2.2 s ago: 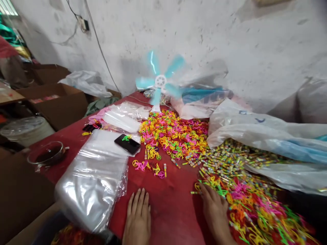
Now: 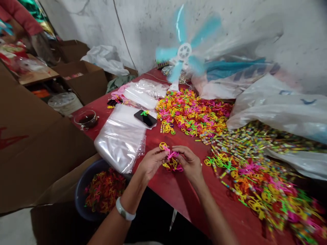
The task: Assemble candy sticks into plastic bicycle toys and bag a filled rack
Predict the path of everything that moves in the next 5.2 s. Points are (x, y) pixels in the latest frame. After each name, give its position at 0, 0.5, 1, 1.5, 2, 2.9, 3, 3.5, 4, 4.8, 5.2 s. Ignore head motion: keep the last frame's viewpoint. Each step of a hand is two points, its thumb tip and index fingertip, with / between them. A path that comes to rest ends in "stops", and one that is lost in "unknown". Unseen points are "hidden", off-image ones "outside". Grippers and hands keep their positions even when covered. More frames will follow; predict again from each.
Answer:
pink toy bicycle with yellow and pink wheels: (168, 150) (155, 171) (163, 167) (173, 162) (184, 168) (184, 178) (185, 177) (208, 180) hidden hidden hidden
yellow toy bicycle with pink and red wheels: (174, 164) (172, 162) (178, 161) (178, 161) (178, 161) (178, 161) (178, 161) (178, 161) (178, 163) (185, 173) (181, 173)
wrapped candy stick: (177, 141) (177, 141) (185, 156) (190, 159) (196, 178) (186, 181) (185, 181) (215, 185) hidden hidden hidden
wrapped candy stick: hidden hidden hidden hidden (200, 160) (200, 160) (200, 160) (200, 160) (200, 163) (200, 175) (192, 176)
left hand: (169, 151)/(169, 148) (157, 171)/(154, 171) (167, 168)/(165, 169) (175, 164)/(174, 164) (180, 166)/(180, 168) (187, 174)/(185, 175) (186, 173)/(184, 175) (188, 171)/(188, 171) (181, 165)/(175, 161) (180, 172)/(181, 168) (185, 171)/(184, 171)
right hand: (176, 153)/(171, 151) (173, 161)/(171, 162) (188, 154)/(184, 153) (190, 161)/(188, 159) (194, 177)/(189, 171) (189, 184)/(185, 182) (188, 184)/(185, 183) (217, 188)/(213, 184) (195, 161)/(194, 162) (188, 176)/(188, 176) (188, 179)/(184, 177)

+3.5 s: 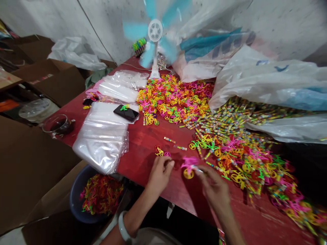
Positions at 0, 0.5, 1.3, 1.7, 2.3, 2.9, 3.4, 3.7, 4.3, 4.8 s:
yellow toy bicycle with pink and red wheels: (161, 153) (162, 155) (167, 164) (163, 165) (165, 166) (167, 171) (172, 162) (171, 167) hidden hidden
wrapped candy stick: (180, 148) (181, 152) (177, 164) (171, 167) (169, 168) (167, 177) (175, 168) (172, 173) hidden hidden
left hand: (170, 162)/(170, 161) (165, 156)/(159, 154) (161, 165)/(163, 160) (165, 163)/(165, 163) (164, 165)/(162, 169) (163, 172)/(162, 173) (171, 161)/(170, 167) (168, 164)/(166, 171) (160, 121)/(159, 117) (157, 127)/(158, 120)
right hand: (198, 172)/(195, 169) (178, 150)/(178, 151) (169, 167)/(171, 166) (170, 170)/(167, 168) (169, 170)/(163, 167) (170, 180)/(161, 173) (176, 169)/(172, 167) (174, 176)/(168, 171) unknown

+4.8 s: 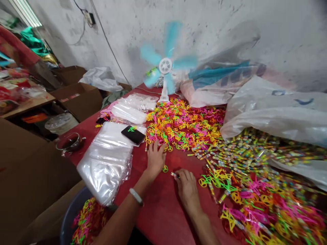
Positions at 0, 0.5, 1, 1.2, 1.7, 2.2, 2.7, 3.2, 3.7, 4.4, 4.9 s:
yellow toy bicycle with purple wheel: (165, 167) (160, 191) (173, 194) (173, 198) (173, 199) (178, 203) hidden hidden hidden hidden hidden
pink toy bicycle with yellow and red wheels: hidden (159, 164) (156, 172) (156, 172) (156, 172) (156, 172) (161, 173) (146, 176) (156, 191) (162, 205) (164, 204)
wrapped candy stick: (175, 176) (169, 184) (187, 196) (186, 197) (176, 205) (177, 215) hidden hidden hidden hidden hidden
wrapped candy stick: hidden hidden hidden hidden hidden hidden hidden hidden (178, 188) (175, 204) (175, 204)
left hand: (163, 153)/(165, 145) (164, 166)/(160, 161) (166, 186)/(168, 184) (173, 198)/(173, 202) (170, 199)/(170, 203) (172, 201)/(172, 207) (160, 180)/(161, 168) (150, 175)/(149, 178) (160, 185)/(160, 189) (167, 196)/(165, 202) (164, 193)/(163, 200)
right hand: (176, 175)/(173, 174) (164, 186)/(165, 180) (179, 194)/(177, 192) (178, 198)/(177, 191) (176, 208)/(173, 206) (179, 220)/(174, 210) (199, 175)/(190, 165) (194, 167)/(193, 163) (180, 194)/(178, 188) (172, 205)/(169, 199) (171, 205)/(168, 201)

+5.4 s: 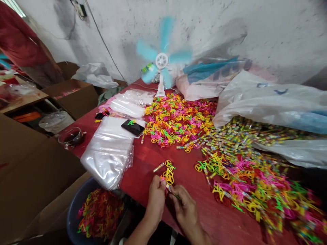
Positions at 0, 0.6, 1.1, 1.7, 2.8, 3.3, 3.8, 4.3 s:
pink toy bicycle with yellow and red wheels: (163, 182) (222, 186) hidden hidden hidden hidden hidden hidden
green toy bicycle with yellow wheels: (169, 170) (170, 168) (144, 168) (141, 168) (154, 171) (159, 172) (166, 177) (245, 174)
wrapped candy stick: (174, 193) (231, 183) hidden hidden hidden hidden hidden hidden
wrapped candy stick: (159, 167) (153, 161) (149, 158) (153, 162) (153, 182) (162, 177) (164, 184) (250, 184)
left hand: (166, 179)/(163, 186) (173, 178)/(173, 168) (143, 167)/(144, 165) (146, 167)/(144, 170) (156, 170)/(155, 167) (159, 172)/(159, 168) (160, 177)/(161, 175) (183, 161)/(185, 153)
right hand: (172, 194)/(168, 194) (220, 179)/(220, 173) (151, 169)/(150, 158) (158, 166)/(156, 163) (159, 185)/(150, 181) (165, 180)/(158, 176) (167, 191)/(157, 182) (238, 183)/(234, 173)

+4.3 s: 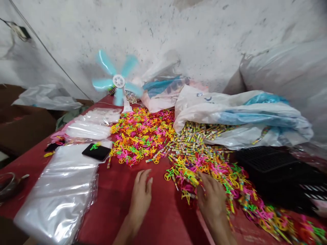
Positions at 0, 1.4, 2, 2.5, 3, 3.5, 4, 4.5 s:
orange toy bicycle: (157, 158) (157, 158) (144, 195) (136, 201) (136, 204) (136, 204) (135, 210) (141, 205)
bunch of wrapped candy sticks: (183, 148) (166, 153) (154, 164) (153, 171) stops
wrapped candy stick: hidden hidden hidden (152, 195) (147, 195) (150, 202) (148, 201) (145, 210)
left hand: (150, 178)/(152, 168) (188, 186)/(188, 172) (147, 196)/(148, 181) (136, 208)/(134, 190) (127, 207)/(129, 195) (126, 199)/(127, 193) (135, 210)/(135, 210) (137, 204)/(138, 211)
right hand: (196, 184)/(193, 175) (169, 161)/(164, 144) (155, 187)/(146, 166) (154, 190)/(149, 186) (151, 200)/(147, 195) (145, 204)/(146, 203) (146, 206)/(146, 199) (146, 213)/(142, 212)

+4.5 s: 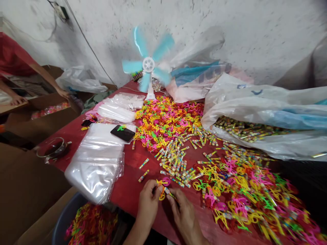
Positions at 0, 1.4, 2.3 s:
orange toy bicycle: (163, 187) (237, 201) hidden
wrapped candy stick: (144, 176) (144, 176) (146, 168)
left hand: (161, 186)/(161, 191) (144, 171)/(145, 170) (139, 170)/(143, 169)
right hand: (170, 195)/(165, 193) (216, 189)/(222, 183) (149, 170)/(147, 170)

